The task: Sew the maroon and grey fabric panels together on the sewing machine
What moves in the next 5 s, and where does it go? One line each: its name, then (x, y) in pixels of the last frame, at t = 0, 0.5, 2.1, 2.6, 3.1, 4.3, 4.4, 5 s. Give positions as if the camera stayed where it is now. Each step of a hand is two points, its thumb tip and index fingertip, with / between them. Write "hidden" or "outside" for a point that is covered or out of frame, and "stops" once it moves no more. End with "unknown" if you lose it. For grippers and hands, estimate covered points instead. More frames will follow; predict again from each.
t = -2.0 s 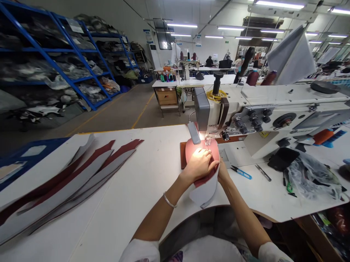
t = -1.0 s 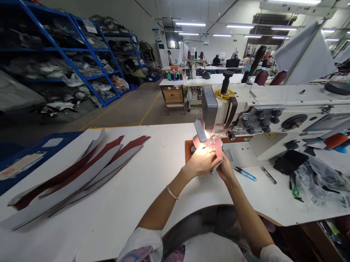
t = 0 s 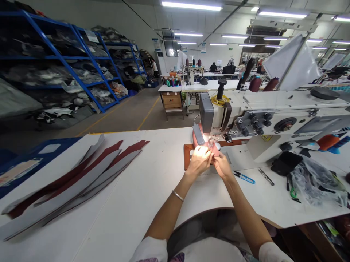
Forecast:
maroon and grey fabric panel: (200, 140) (196, 136) (193, 134) (193, 134) (193, 134) hidden hidden hidden
maroon and grey fabric panel: (67, 177) (67, 177) hidden (168, 178) (209, 199) (207, 187) (208, 185) (211, 181)
maroon and grey fabric panel: (79, 183) (79, 183) hidden (150, 187) (138, 171) stops
maroon and grey fabric panel: (100, 180) (100, 180) hidden (153, 170) (149, 156) stops
right hand: (212, 156)/(212, 152) (216, 149)/(218, 153) unknown

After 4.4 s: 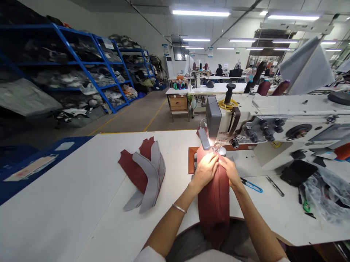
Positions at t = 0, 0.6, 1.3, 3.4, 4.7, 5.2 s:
maroon and grey fabric panel: (213, 194) (217, 190) (216, 186) (216, 162) (216, 153) (210, 148)
left hand: (216, 164)/(219, 157) (218, 161)/(220, 155) (219, 165)/(221, 161) (224, 164)/(218, 167) (220, 162)/(220, 162) (217, 158)/(218, 157)

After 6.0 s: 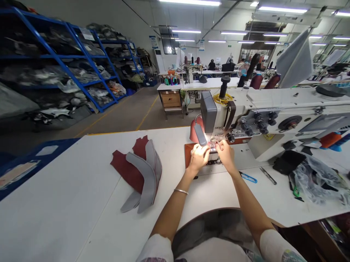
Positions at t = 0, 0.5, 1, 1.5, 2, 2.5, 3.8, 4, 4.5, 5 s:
maroon and grey fabric panel: (139, 172) (139, 172) (136, 174) (202, 186) (206, 189) (210, 189) (213, 179) (213, 179) (212, 175) (212, 170)
left hand: (209, 150)/(210, 149) (204, 150)/(204, 147) (150, 162)/(144, 162) (218, 204)/(216, 182) (212, 161)/(215, 152) (213, 156)/(216, 149) (216, 158)/(218, 155) (216, 158)/(218, 155) (217, 159)/(218, 155) (218, 160)/(217, 156)
right hand: (217, 145)/(218, 148) (218, 146)/(219, 147) (215, 173)/(215, 173) (205, 160)/(204, 154) (214, 155)/(212, 152) (217, 152)/(213, 152) (218, 162)/(213, 152) (218, 163)/(214, 153) (219, 158)/(214, 150) (222, 155)/(214, 151)

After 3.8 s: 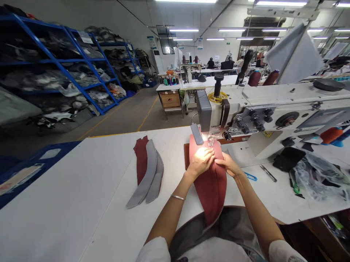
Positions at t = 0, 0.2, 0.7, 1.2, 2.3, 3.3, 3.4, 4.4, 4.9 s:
maroon and grey fabric panel: (211, 178) (210, 178) (209, 174) (209, 169) (210, 152) (207, 142) (207, 142) (193, 132) (192, 133)
right hand: (216, 161)/(212, 151) (216, 162)/(212, 151) (217, 156)/(212, 149) (220, 154)/(212, 150) (213, 154)/(211, 150) (212, 154)/(212, 150) (212, 154)/(212, 150) (215, 143)/(216, 147) (215, 143)/(217, 147)

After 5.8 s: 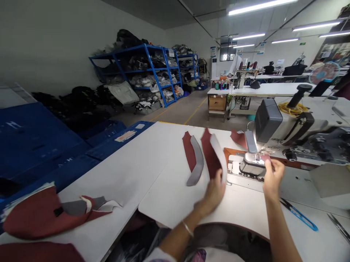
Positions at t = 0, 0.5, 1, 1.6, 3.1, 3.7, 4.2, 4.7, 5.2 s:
maroon and grey fabric panel: (214, 155) (249, 202) (247, 199) (247, 197) (254, 190) (255, 184) (255, 178) (256, 171) (261, 163)
left hand: (221, 184)/(220, 170) (260, 252)/(265, 231) (253, 173)/(260, 165) (256, 169)/(261, 161) (260, 172)/(263, 170) (261, 173)/(263, 170) (261, 172)/(263, 169) (267, 177)/(259, 176) unknown
right hand: (266, 163)/(269, 160) (254, 174)/(252, 167) (261, 165)/(257, 163) (261, 161)/(264, 164) (264, 171)/(259, 163) (276, 169)/(259, 163) (280, 173)/(258, 165) (264, 168)/(258, 162) (261, 167)/(258, 163)

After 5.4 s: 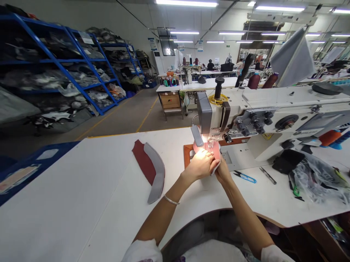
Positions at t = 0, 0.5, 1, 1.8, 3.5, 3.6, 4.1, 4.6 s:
maroon and grey fabric panel: (209, 152) (209, 149) (202, 142) (194, 134) hidden hidden hidden hidden
maroon and grey fabric panel: (151, 167) (151, 167) (151, 167) (151, 167) (194, 190) (197, 190) (207, 196) (208, 194)
left hand: (219, 161)/(213, 165) (216, 159)/(213, 161) (213, 154)/(212, 155) (208, 151)/(210, 149) (217, 217)/(214, 195) (216, 203)/(216, 188) (212, 162)/(213, 154) (213, 159)/(214, 152)
right hand: (213, 155)/(211, 154) (213, 155)/(212, 152) (211, 157)/(210, 150) (215, 146)/(216, 151) (196, 162)/(194, 156) (200, 160)/(198, 154) (212, 158)/(209, 153) (214, 156)/(210, 152)

